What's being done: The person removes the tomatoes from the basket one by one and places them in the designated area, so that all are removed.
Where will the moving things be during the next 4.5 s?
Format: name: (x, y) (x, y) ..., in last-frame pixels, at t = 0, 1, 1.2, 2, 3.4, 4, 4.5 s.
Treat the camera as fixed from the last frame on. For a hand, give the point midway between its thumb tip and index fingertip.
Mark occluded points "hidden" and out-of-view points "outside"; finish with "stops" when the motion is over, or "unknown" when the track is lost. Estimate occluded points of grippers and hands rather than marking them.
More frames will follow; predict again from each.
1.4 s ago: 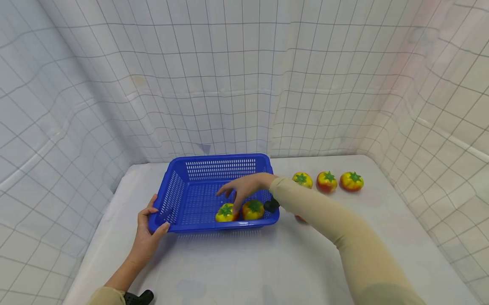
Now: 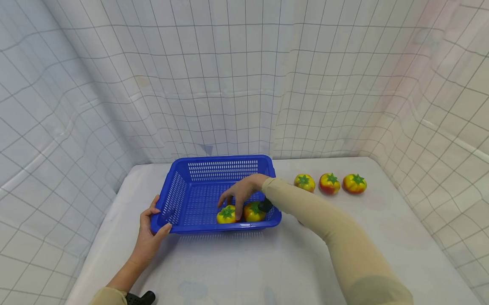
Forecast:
yellow-red tomato with green stem: (227, 216) (227, 216) (227, 216) (227, 216) (231, 193) (249, 185) (270, 178)
right hand: (219, 214) (220, 217) (220, 217) (220, 218) (222, 194) (238, 183) (261, 177)

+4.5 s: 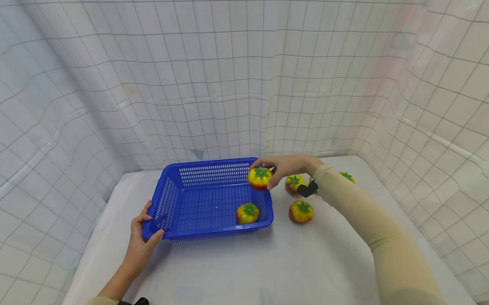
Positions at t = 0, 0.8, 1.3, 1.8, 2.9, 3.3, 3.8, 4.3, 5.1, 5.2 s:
yellow-red tomato with green stem: (260, 179) (292, 184) (310, 190) (324, 198) (331, 209) stops
right hand: (251, 178) (283, 184) (302, 190) (317, 198) (322, 208) stops

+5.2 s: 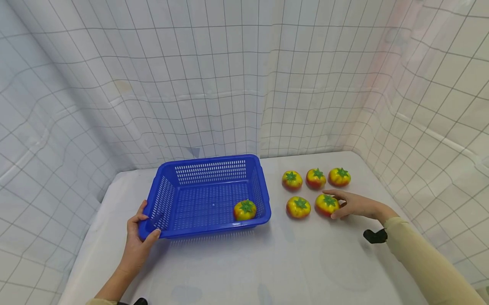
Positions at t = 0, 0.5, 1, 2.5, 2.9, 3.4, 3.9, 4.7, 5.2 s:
right hand: (320, 204) (329, 201) (337, 193) (272, 185) (252, 183) (234, 190) (230, 196) (234, 201) (235, 206)

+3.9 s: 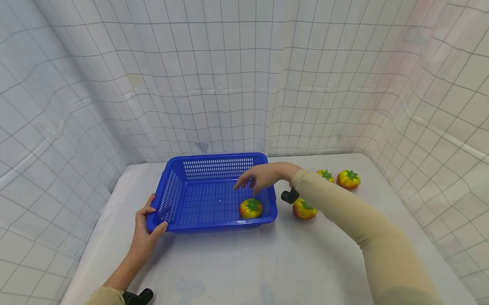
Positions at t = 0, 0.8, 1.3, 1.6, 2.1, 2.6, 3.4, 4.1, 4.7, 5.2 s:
yellow-red tomato with green stem: (251, 209) (251, 209) (251, 209) (251, 212) (251, 211) (248, 212) (247, 213) (243, 211) (246, 194) (252, 189)
right hand: (237, 193) (240, 198) (241, 204) (241, 210) (241, 211) (240, 213) (238, 214) (235, 211) (239, 195) (244, 190)

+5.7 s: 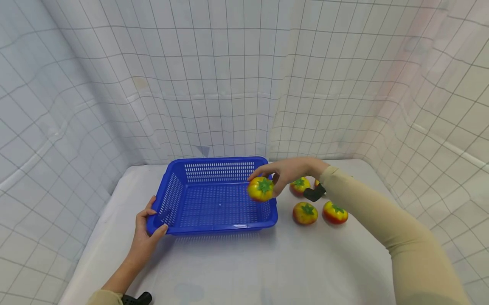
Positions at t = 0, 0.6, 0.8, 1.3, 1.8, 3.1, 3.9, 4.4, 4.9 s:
yellow-red tomato with green stem: (261, 189) (276, 187) (282, 186) (299, 185) (321, 185) (358, 200) (362, 206) (363, 210) (362, 210)
right hand: (253, 188) (268, 186) (275, 185) (292, 183) (314, 184) (353, 198) (355, 203) (356, 208) (355, 208)

